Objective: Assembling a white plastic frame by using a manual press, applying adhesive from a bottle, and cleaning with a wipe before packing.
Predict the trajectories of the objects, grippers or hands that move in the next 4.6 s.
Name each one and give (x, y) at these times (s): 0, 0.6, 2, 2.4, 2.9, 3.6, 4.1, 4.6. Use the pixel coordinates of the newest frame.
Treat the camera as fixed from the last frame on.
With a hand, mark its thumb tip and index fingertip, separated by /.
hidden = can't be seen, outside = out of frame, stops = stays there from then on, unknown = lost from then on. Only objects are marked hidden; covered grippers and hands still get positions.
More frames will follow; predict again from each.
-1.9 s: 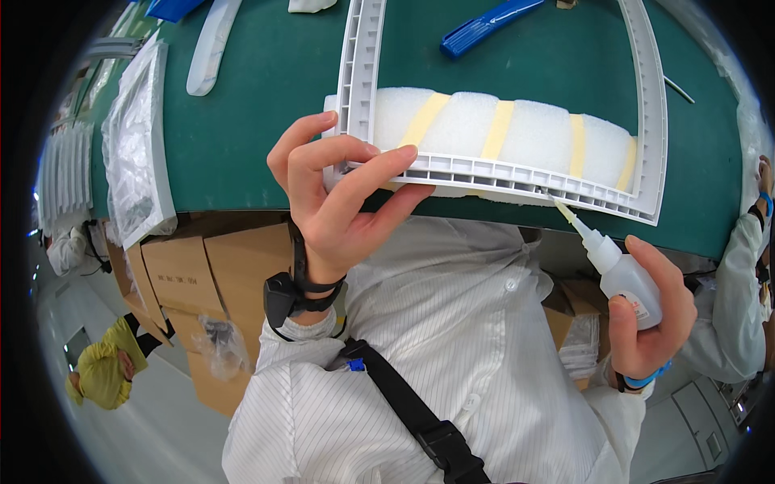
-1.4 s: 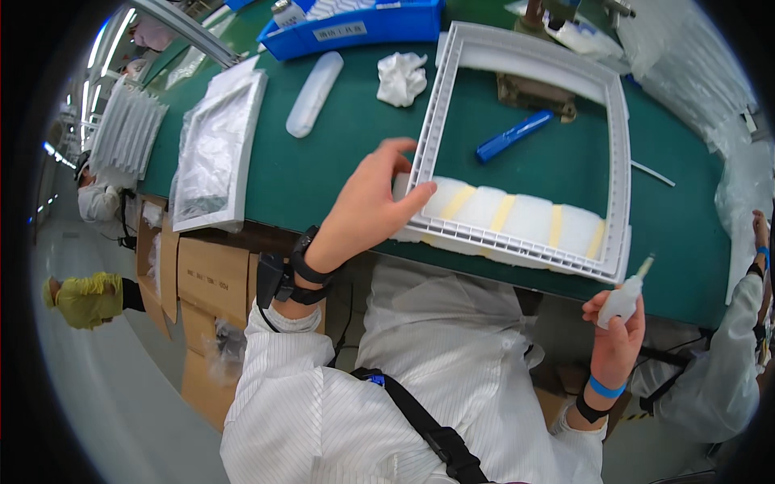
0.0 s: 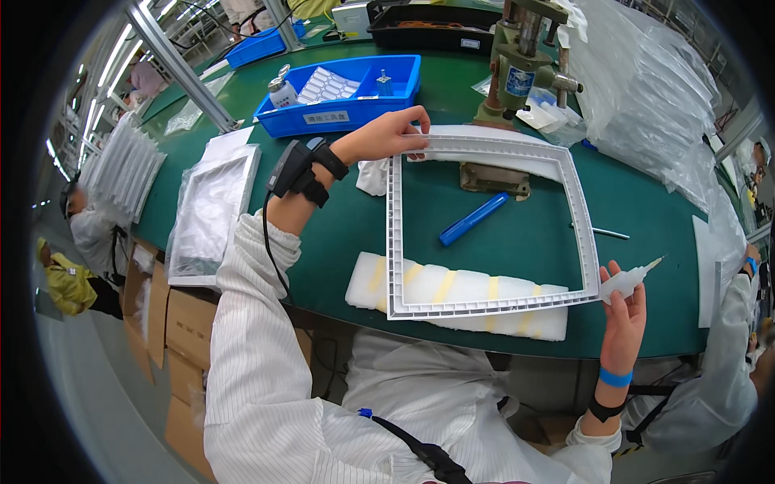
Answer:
small glue bottle: (624, 282) (615, 287) (530, 343) (527, 347) (527, 335) (533, 331) (571, 318) (633, 213)
left hand: (425, 143)/(425, 134) (394, 308)/(394, 249) unknown
right hand: (617, 292)/(625, 266) (616, 297)/(624, 272) (543, 364)/(553, 332) (541, 367)/(551, 338) (550, 361)/(558, 331) (558, 359)/(563, 328) (561, 342)/(562, 313) (638, 224)/(637, 210)

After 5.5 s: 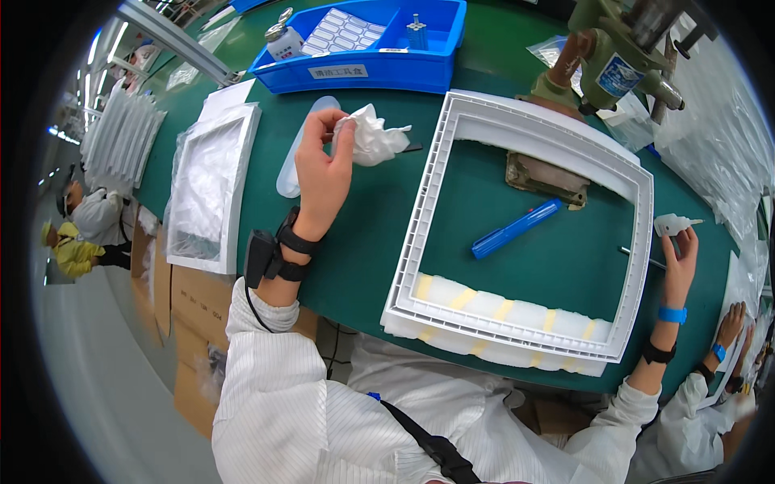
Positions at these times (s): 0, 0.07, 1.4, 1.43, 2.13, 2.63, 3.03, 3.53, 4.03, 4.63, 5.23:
white ribbed plastic frame: (527, 227) (527, 227) (696, 332) (698, 332) (701, 297) (695, 303) (697, 305) (696, 303) (699, 302) (718, 291) (735, 303)
small glue bottle: (672, 224) (672, 221) (672, 221) (672, 221) (672, 221) (665, 202) (667, 191) (662, 207) (668, 220) stops
crumpled white wipe: (375, 137) (362, 137) (354, 139) stops
left hand: (352, 125)/(346, 121) (345, 124)/(339, 112) (427, 222)/(451, 197) (427, 223)/(449, 200) (453, 221)/(468, 207) (666, 209)/(647, 185) (661, 205)/(652, 183) (651, 218)/(661, 179) (601, 306)/(616, 277) (455, 238)/(467, 224) (452, 235)/(465, 220)
right hand: (666, 231)/(675, 219) (679, 241)/(686, 232) (687, 411)/(679, 401) (688, 406)/(682, 396) (693, 373)/(689, 362) (688, 370)/(681, 363) (689, 370)/(682, 365) (691, 365)/(682, 359) (692, 365)/(684, 358) (707, 345)/(700, 339) (721, 328)/(713, 317)

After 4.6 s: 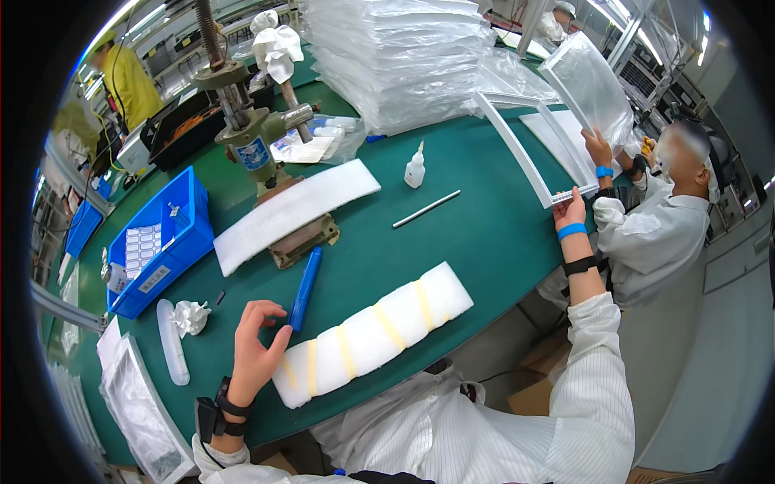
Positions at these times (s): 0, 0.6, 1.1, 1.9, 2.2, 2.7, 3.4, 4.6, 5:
white ribbed plastic frame: (533, 151) (561, 139) (571, 147) hidden hidden hidden hidden hidden hidden
white frame in clear plastic bag: (142, 411) (142, 411) (142, 411) (142, 411) (142, 411) (150, 423) (164, 416) (236, 394) (222, 368)
left hand: (284, 331)/(282, 316) (283, 331)/(281, 315) (284, 331)/(283, 316) (178, 380)/(172, 376) (177, 454)/(177, 466) (169, 457)/(170, 443) (207, 457)/(209, 433) (200, 480)/(204, 472) outside/(200, 476)
right hand: (576, 186)/(566, 191) (575, 164)/(562, 167) (572, 161)/(564, 163) (515, 174)/(507, 176) (481, 172)/(474, 178) (239, 408)/(243, 404) (181, 405)/(190, 409) (346, 352)/(318, 330) (386, 282)/(358, 208)

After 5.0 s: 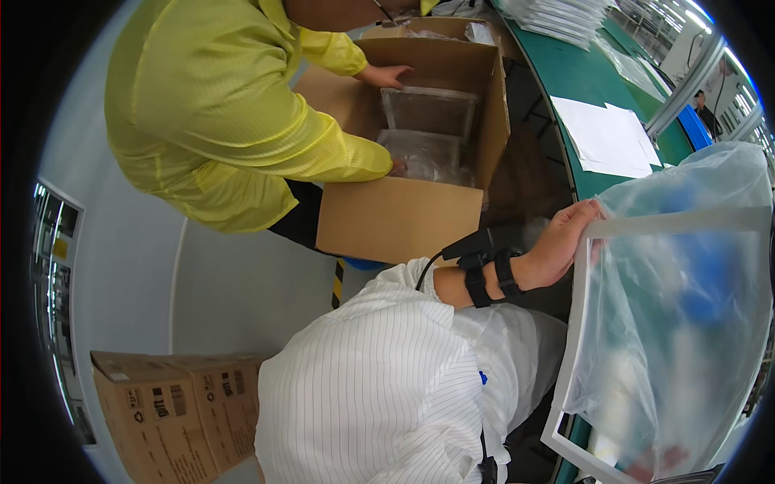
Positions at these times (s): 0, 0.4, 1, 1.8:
white frame in clear plastic bag: (660, 333) (665, 339) (660, 337) (658, 400)
left hand: (590, 202)/(604, 221) (596, 218)/(614, 235) (605, 236)/(617, 255) (554, 216)/(568, 223)
right hand: (648, 481)/(671, 467) (655, 475)/(675, 464) (655, 467)/(674, 458) outside

